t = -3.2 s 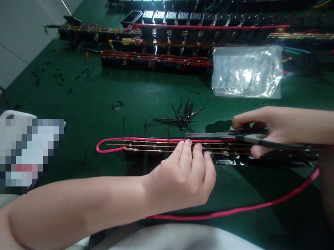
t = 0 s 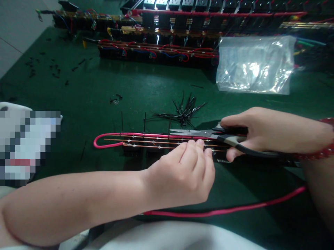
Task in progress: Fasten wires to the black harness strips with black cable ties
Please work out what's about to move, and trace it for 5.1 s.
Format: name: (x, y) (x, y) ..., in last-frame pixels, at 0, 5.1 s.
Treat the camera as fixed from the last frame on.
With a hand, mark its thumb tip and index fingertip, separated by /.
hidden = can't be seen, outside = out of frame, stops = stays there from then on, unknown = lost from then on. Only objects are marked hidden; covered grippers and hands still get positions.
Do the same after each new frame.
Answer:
black harness strip with copper rails: (218, 150) (250, 157)
left hand: (205, 165)/(209, 150) (211, 182)/(216, 170)

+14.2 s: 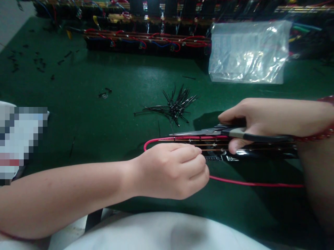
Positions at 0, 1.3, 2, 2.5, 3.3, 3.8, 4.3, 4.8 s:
scissors with black and grey handles: (219, 131) (221, 129) (237, 95) stops
black harness strip with copper rails: (243, 151) (245, 149) (241, 146) (242, 147) (223, 144) (214, 135) (214, 136) (206, 133)
long red wire: (261, 185) (261, 185) (261, 185) (270, 190) (221, 154) (212, 152) (212, 145) (204, 142)
left hand: (202, 169)/(202, 167) (202, 170)/(203, 167) (194, 151)/(200, 145) (199, 175)/(192, 174) (193, 148)/(198, 143) (190, 145)/(195, 140) (188, 145)/(187, 146) (188, 142)/(191, 134)
right hand: (221, 151)/(236, 132) (220, 147)/(237, 132) (242, 103)/(247, 103) (228, 129)/(224, 114) (218, 156)/(204, 139) (205, 155)/(190, 118) (223, 144)/(219, 134) (204, 141)/(201, 130)

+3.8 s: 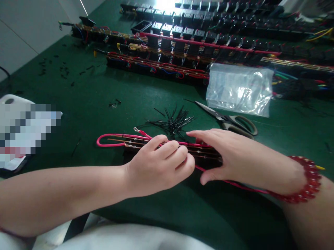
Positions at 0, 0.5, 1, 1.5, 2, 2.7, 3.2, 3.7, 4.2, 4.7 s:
black harness strip with copper rails: (205, 154) (205, 155) (198, 151) (196, 151) (191, 152) (191, 151) (183, 150) (181, 150) (180, 152) (178, 149)
long red wire: (201, 169) (202, 163) (196, 159) (195, 159) (191, 161) (186, 161) (181, 160) (180, 160) (180, 159) (187, 175)
left hand: (183, 160)/(188, 156) (182, 160)/(180, 161) (182, 157)/(185, 151) (178, 153)/(180, 148) (180, 155)/(183, 151) (179, 154)/(181, 150) (171, 127)/(174, 127) (171, 126)/(173, 123) (170, 122)/(169, 125) (175, 123)/(175, 124)
right hand: (196, 172)/(186, 136) (213, 164)/(211, 154) (196, 158)/(195, 148) (210, 162)/(209, 151) (201, 159)/(199, 151) (185, 159)/(188, 146) (184, 159)/(194, 149) (184, 159)/(192, 149) (184, 161)/(192, 149) (181, 149)/(192, 148)

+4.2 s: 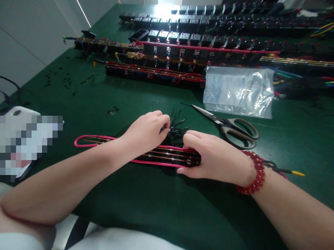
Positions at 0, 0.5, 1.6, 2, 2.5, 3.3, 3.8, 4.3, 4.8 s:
long red wire: (175, 165) (180, 183) stops
black cable tie: (165, 128) (166, 125) (175, 128) (174, 128) (175, 128) (192, 138) (195, 138) (197, 140) (190, 158)
left hand: (166, 127)/(166, 130) (170, 128)/(171, 130) (176, 141)/(180, 139) (178, 138)/(179, 137) (179, 137)/(180, 136) (180, 134)/(181, 136) (181, 137)/(182, 138) stops
right hand: (180, 167)/(188, 155) (176, 154)/(187, 153) (186, 147)/(177, 150) (186, 147)/(177, 150) (185, 147)/(180, 152) (190, 134)/(195, 137) (194, 133)/(197, 136) (194, 135)/(197, 137) (185, 156)/(187, 164)

